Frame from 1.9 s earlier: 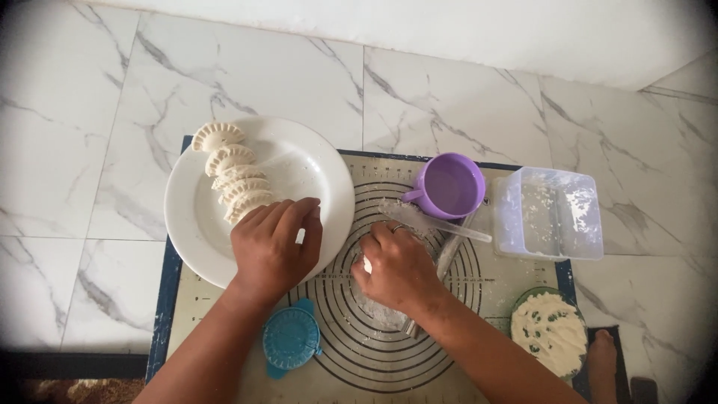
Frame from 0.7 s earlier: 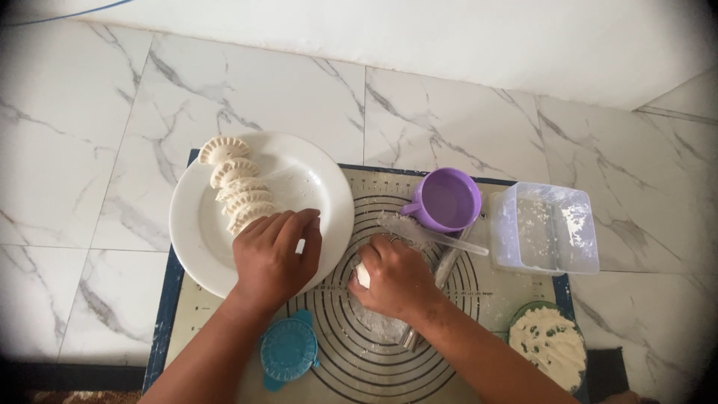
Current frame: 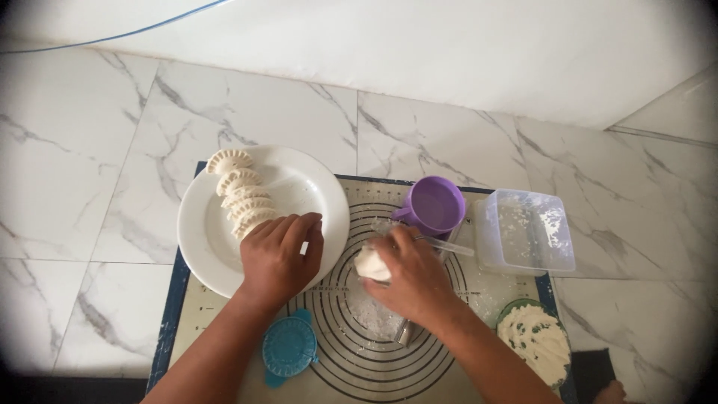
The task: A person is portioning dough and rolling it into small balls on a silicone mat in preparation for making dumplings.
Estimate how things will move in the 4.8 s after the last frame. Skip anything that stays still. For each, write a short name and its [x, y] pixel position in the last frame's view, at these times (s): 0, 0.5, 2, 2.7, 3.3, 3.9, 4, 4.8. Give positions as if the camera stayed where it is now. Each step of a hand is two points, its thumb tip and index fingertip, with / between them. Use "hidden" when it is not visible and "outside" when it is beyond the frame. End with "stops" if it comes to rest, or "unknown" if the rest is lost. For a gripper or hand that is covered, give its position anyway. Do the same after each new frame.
right hand: [367, 273]/[374, 239] [348, 260]/[362, 249] [352, 254]/[360, 251] [379, 284]/[379, 240] [347, 263]/[351, 246] stops

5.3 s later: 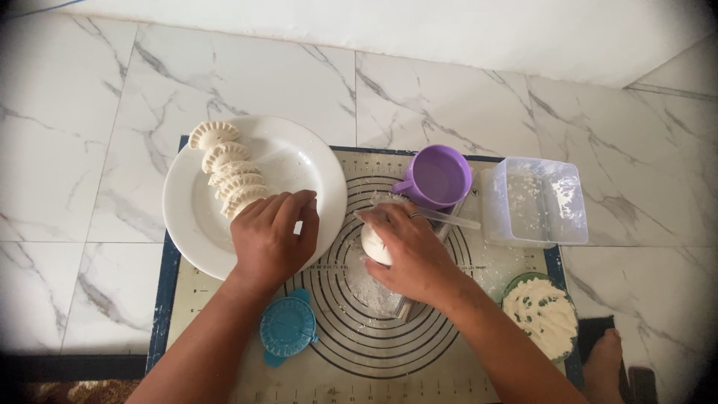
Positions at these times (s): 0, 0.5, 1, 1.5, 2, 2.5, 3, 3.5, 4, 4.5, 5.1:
white dough lump: [377, 244] [361, 250] [378, 231] [371, 260] [366, 259] [378, 250] [370, 256] [371, 249] [376, 247] [372, 246] [371, 268]
right hand: [365, 252]/[363, 217] [353, 244]/[359, 230] [361, 243]/[371, 218] [362, 263]/[368, 239] [364, 259]/[364, 239] [370, 259]/[368, 232] [359, 252]/[365, 235] [362, 244]/[366, 233] [361, 254]/[366, 224] [365, 234]/[371, 232] [361, 274]/[363, 248]

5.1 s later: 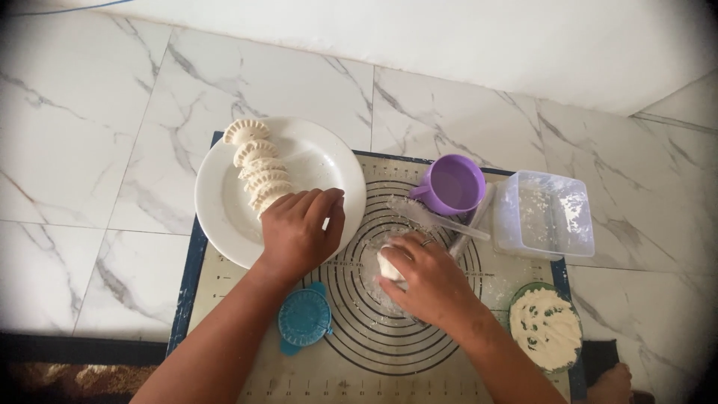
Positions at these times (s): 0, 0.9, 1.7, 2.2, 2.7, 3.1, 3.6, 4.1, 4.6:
white dough lump: [389, 266] [405, 235] [388, 245] [394, 239] [390, 252] [385, 252] [394, 240] [387, 261] [397, 256]
right hand: [380, 270]/[382, 246] [384, 236]/[401, 224] [379, 240]/[391, 227] [378, 238]/[393, 221] [371, 258]/[387, 228] [375, 247]/[386, 235] [375, 239]/[391, 221] [372, 271]/[382, 233] [386, 263]/[394, 233]

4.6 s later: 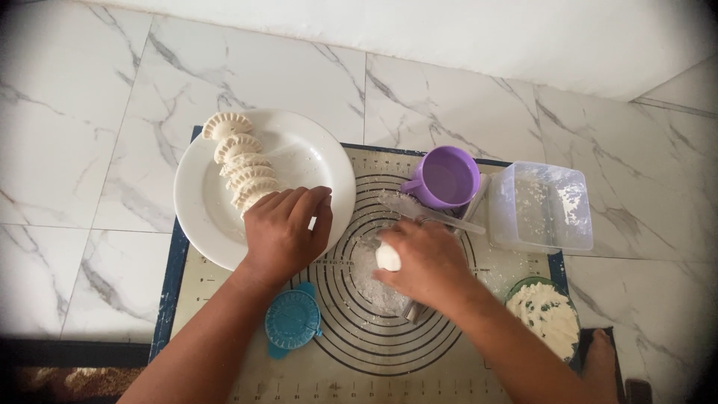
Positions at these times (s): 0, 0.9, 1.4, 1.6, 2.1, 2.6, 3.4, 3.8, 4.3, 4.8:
white dough lump: [388, 257] [379, 248] [416, 238] [407, 248] [409, 252] [394, 225] [395, 234] [397, 236] [438, 216] [451, 225]
small white dough piece: hidden hidden hidden hidden hidden hidden hidden hidden [366, 212] [392, 239]
left hand: [320, 194]/[326, 194] [320, 202]/[326, 201] [354, 233]/[356, 220] [359, 216]/[359, 204] [395, 248]/[390, 215] [394, 235]/[377, 206] [400, 240]/[387, 203] [393, 234]/[385, 205] [376, 216]/[368, 184] [381, 252]/[402, 216]
right hand: [377, 265]/[385, 233] [369, 245]/[377, 233] [436, 208]/[399, 199] [417, 222]/[389, 209] [418, 224]/[408, 219] [391, 259]/[402, 199] [392, 251]/[400, 217] [399, 249]/[403, 220] [456, 221]/[435, 181] [474, 208]/[445, 194]

